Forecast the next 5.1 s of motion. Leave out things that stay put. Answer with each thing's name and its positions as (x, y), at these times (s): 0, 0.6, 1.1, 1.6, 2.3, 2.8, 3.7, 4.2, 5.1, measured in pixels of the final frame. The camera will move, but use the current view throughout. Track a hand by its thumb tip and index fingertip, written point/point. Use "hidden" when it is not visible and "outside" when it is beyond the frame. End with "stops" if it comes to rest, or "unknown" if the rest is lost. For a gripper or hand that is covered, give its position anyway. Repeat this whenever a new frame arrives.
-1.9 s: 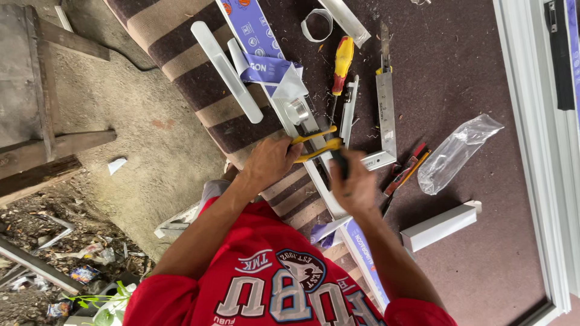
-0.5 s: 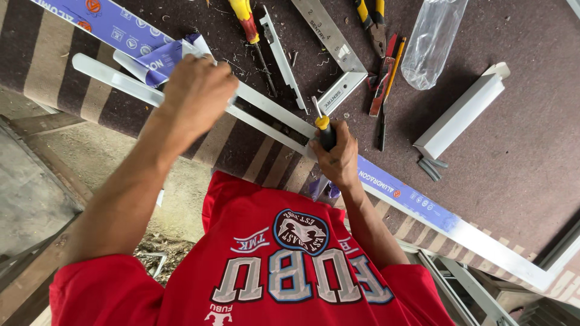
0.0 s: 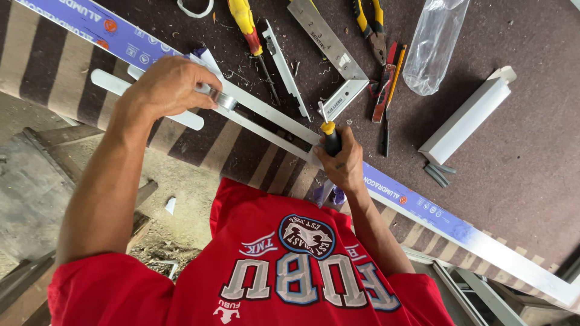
yellow-handled pliers: (373, 32) (373, 32) (373, 32) (373, 32) (373, 32) (373, 32) (396, 52) (365, 102) (337, 111)
short black and yellow screwdriver tool: (330, 135) (331, 135) (330, 134) (331, 134) (330, 133) (373, 138) (357, 143) stops
curled aluminum strip: (225, 101) (230, 103) (231, 102) (232, 101) (272, 63) hidden hidden hidden hidden
left hand: (217, 107)/(223, 94) (221, 105)/(227, 103) (225, 103)/(229, 105) (220, 106)/(226, 98) (261, 74)/(259, 64) (236, 100)/(231, 79) (266, 163)/(267, 152) (297, 158)/(296, 136) (290, 153)/(290, 134)
right hand: (317, 148)/(331, 134) (318, 149)/(330, 133) (318, 149)/(331, 132) (319, 150)/(331, 134) (318, 150)/(329, 134) (353, 149)/(367, 135) (412, 23)/(410, 35) (363, 99)/(378, 90) (338, 103)/(352, 99)

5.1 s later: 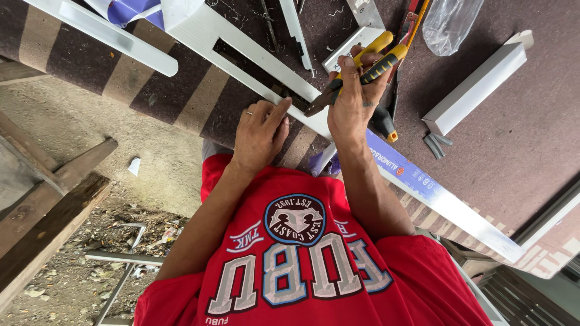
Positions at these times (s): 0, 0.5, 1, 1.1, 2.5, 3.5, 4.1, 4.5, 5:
yellow-handled pliers: (353, 74) (351, 78) (348, 118) (349, 116) (507, 75) (439, 44) stops
long white recessed handle plate: (101, 33) (101, 33) (101, 33) (101, 33) (101, 33) (101, 33) (101, 33) (93, 29) (202, 98)
white slotted latch handle: (295, 29) (295, 29) (295, 29) (295, 29) (295, 29) outside (308, 8) (310, 16) (310, 16)
left hand: (286, 121)/(288, 98) (287, 121)/(289, 101) (285, 122)/(290, 100) (285, 121)/(290, 98) (288, 123)/(296, 101) (148, 67)/(139, 51) (112, 54)/(94, 33) (69, 16)/outside (145, 71)/(144, 61)
right hand: (348, 62)/(366, 58) (370, 42)/(360, 45) (364, 104)/(361, 93) (355, 102)/(355, 99) (506, 56)/outside (292, 19)/(302, 7) (319, 42)/(333, 5) (287, 93)/(286, 77) (314, 139)/(320, 125)

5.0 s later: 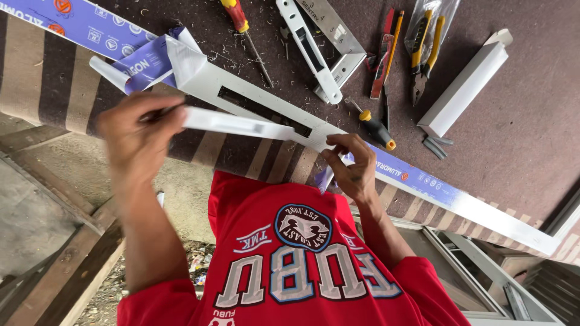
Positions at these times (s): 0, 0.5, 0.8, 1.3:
long white recessed handle plate: (231, 124) (268, 113) (270, 115) (264, 111)
left hand: (178, 109)/(177, 101) (234, 91)/(225, 81) (238, 92)/(224, 88) (221, 84)/(219, 79)
right hand: (324, 152)/(329, 139) (309, 140)/(315, 127) stops

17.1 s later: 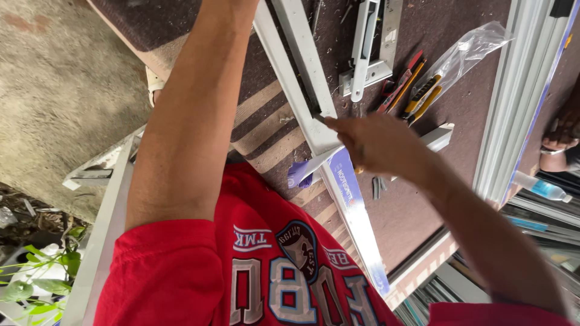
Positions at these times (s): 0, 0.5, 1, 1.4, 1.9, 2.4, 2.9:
thin dark metal file: hidden hidden (369, 202) (272, 231) (262, 210) (260, 192) (278, 192)
right hand: (341, 138)/(327, 125) (366, 135)/(347, 128) (367, 198)/(351, 193) (279, 216)/(274, 213) (281, 189)/(281, 185) (278, 170)/(280, 172) (292, 172)/(293, 175)

